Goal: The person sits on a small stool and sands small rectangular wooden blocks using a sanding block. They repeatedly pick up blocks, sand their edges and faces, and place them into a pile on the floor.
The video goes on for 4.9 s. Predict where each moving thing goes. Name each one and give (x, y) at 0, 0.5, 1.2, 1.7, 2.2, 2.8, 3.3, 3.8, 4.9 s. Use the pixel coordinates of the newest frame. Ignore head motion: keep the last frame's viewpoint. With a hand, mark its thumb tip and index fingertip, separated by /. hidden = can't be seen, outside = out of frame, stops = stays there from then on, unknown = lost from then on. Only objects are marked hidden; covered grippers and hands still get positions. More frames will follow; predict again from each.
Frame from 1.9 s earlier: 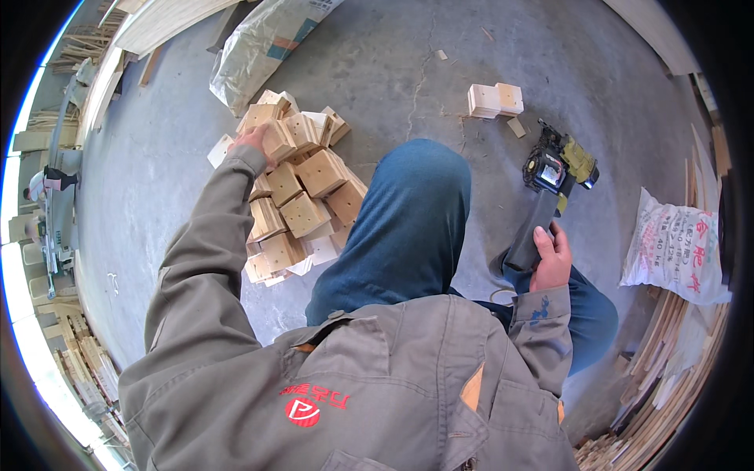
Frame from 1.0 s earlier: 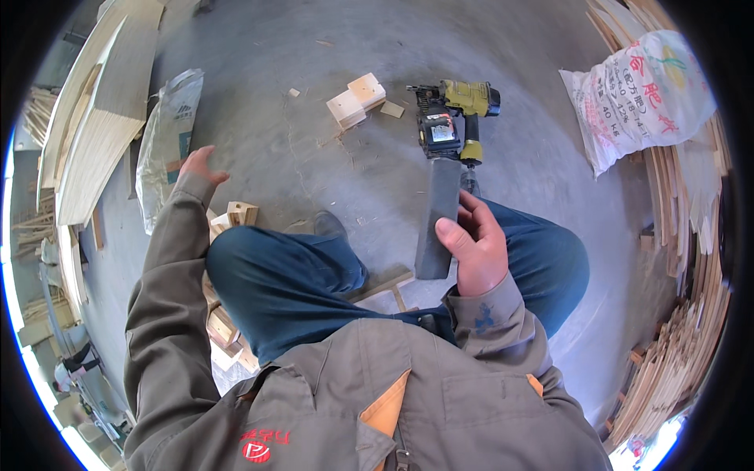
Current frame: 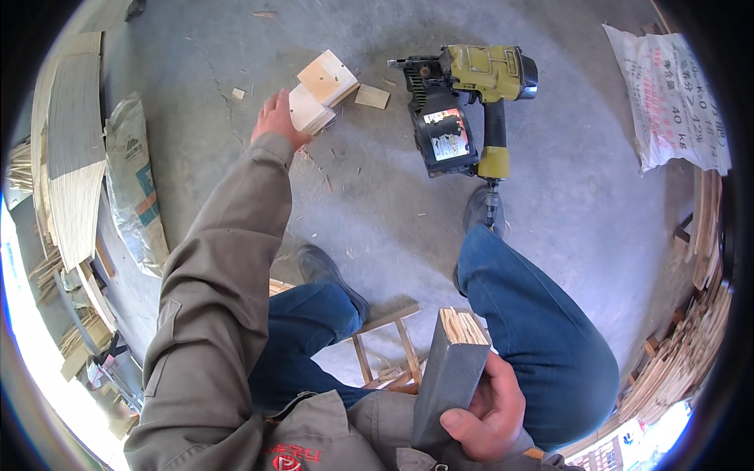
dark sanding block: (451, 374) (445, 376) (421, 396) (433, 377) (387, 374) (441, 364) (441, 368) (437, 350) (435, 337)
layered wooden block with slot: (309, 111) (300, 125) (277, 246) (348, 329) (345, 333) (363, 362) (369, 372) (372, 383) (352, 367)
left hand: (305, 137)/(283, 89) (297, 142)/(278, 116) (235, 267)/(270, 237) (317, 348)/(330, 316) (347, 366)/(329, 308) (359, 385)/(322, 340) (359, 382)/(335, 365) (353, 380)/(354, 389) (352, 376)/(309, 367)
right hand: (448, 417)/(471, 345) (444, 417)/(465, 345) (416, 417)/(454, 360) (427, 403)/(457, 342) (390, 385)/(412, 369) (430, 387)/(468, 330) (428, 380)/(471, 346) (432, 364)/(458, 336) (422, 353)/(449, 306)

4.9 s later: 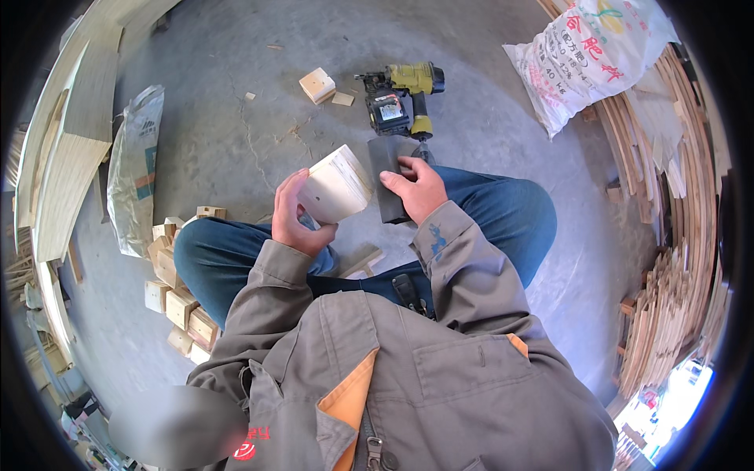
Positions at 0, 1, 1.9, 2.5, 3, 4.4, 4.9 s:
dark sanding block: (391, 177) (376, 186) (376, 182) (364, 190) (383, 180) (384, 174) (383, 197)
layered wooden block with slot: (336, 186) (322, 175) (305, 178) (320, 194) (324, 193) (331, 203) (321, 192)
left hand: (333, 222)/(307, 175) (303, 193)/(305, 167) (270, 181)/(303, 160) (300, 184)/(316, 172) (300, 186)/(319, 171) (325, 212)/(302, 160) (312, 203)/(283, 157)
right hand: (384, 175)/(397, 161) (377, 177)/(365, 174) (378, 181)/(377, 162) (364, 194)/(367, 168) (380, 180)/(389, 158) (383, 175)/(392, 150) (378, 196)/(391, 176)

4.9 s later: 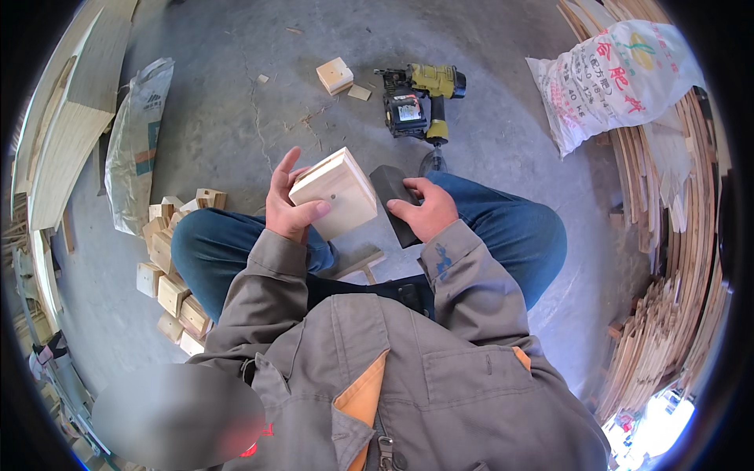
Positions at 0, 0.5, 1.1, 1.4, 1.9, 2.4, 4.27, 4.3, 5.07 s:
layered wooden block with slot: (335, 194) (340, 199) (331, 184) (330, 183) (319, 181) (317, 186) (289, 168) stops
left hand: (326, 207)/(297, 151) (337, 221)/(306, 153) (337, 212)/(299, 155) (339, 213)/(298, 156) (322, 199)/(285, 154) (296, 199)/(296, 155) (240, 171)/(285, 148) stops
right hand: (392, 203)/(406, 182) (385, 197)/(390, 175) (396, 204)/(413, 173) stops

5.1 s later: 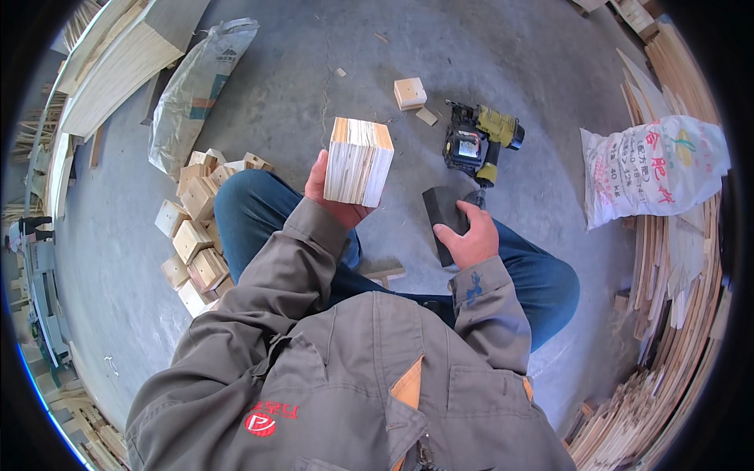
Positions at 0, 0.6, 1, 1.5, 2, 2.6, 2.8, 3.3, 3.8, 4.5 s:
layered wooden block with slot: (358, 161) (367, 169) (365, 182) (365, 201) (385, 228) (379, 208) (372, 192) (362, 163) (361, 156) (356, 151)
left hand: (317, 150)/(366, 148) (329, 154)/(367, 143) (334, 161)/(382, 147) (351, 157)/(395, 162) (351, 203)/(401, 178) (342, 163)/(394, 167) (338, 150)/(385, 157) (319, 149)/(357, 144) (326, 156)/(354, 141) (318, 151)/(364, 154)

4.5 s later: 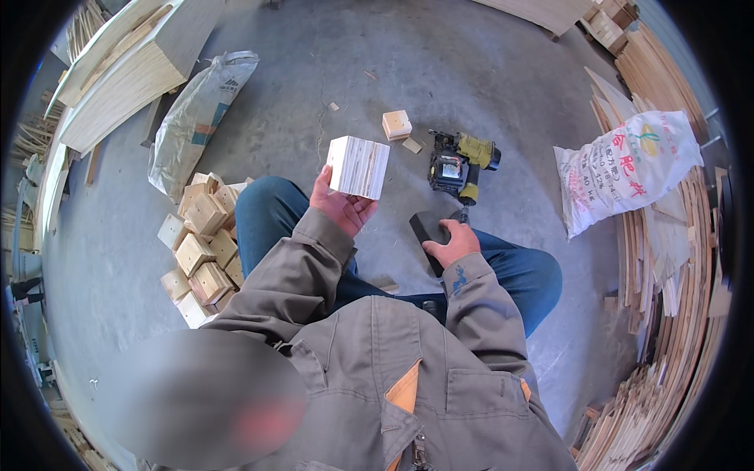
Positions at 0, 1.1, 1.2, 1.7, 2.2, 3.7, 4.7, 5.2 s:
dark sanding block: (429, 238) (425, 237) (424, 236) (422, 235) (422, 236) (426, 245) (415, 235) (413, 233)
layered wooden block with slot: (357, 167) (380, 181) (383, 183) (385, 181) (387, 177) (363, 168) (319, 163) (208, 202)
left hand: (325, 166)/(363, 171) (351, 204)/(382, 161) (350, 203)/(381, 160) (345, 178)/(379, 160) (341, 192)/(381, 162) (332, 166)/(366, 178) (316, 167)/(343, 172) (210, 212)/(224, 210)
right hand: (427, 245)/(443, 223) (421, 248)/(437, 228) (421, 249)/(436, 227) (420, 249)/(435, 227) (420, 249)/(435, 228) (423, 255)/(439, 234) (413, 244)/(427, 219) (412, 241)/(423, 216)

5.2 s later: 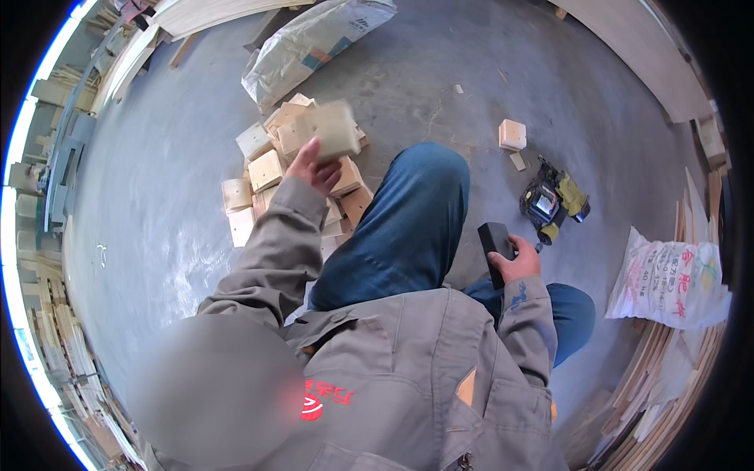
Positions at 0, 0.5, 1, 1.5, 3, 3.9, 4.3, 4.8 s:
dark sanding block: (496, 248) (493, 250) (493, 251) (497, 243) (533, 239) (536, 246) (548, 260) (529, 251)
layered wooden block with slot: (329, 131) (315, 163) stops
layered wooden block with brown stripe: (512, 134) (512, 134) (512, 134) (512, 134) (515, 135) (500, 140) (512, 181) (506, 233)
left hand: (313, 139)/(327, 143) (302, 164)/(307, 173) (303, 182)/(305, 188) (310, 145)/(315, 150) (498, 145)/(508, 115) (494, 127)/(481, 135) (498, 169)/(489, 176) (491, 236)/(492, 229)
right hand: (493, 256)/(511, 237) (492, 257)/(510, 238) (491, 257)/(509, 238) (492, 254)/(512, 237) (527, 257)/(545, 237) (529, 265)/(549, 245) (542, 268)/(561, 258) (534, 251)/(541, 243)

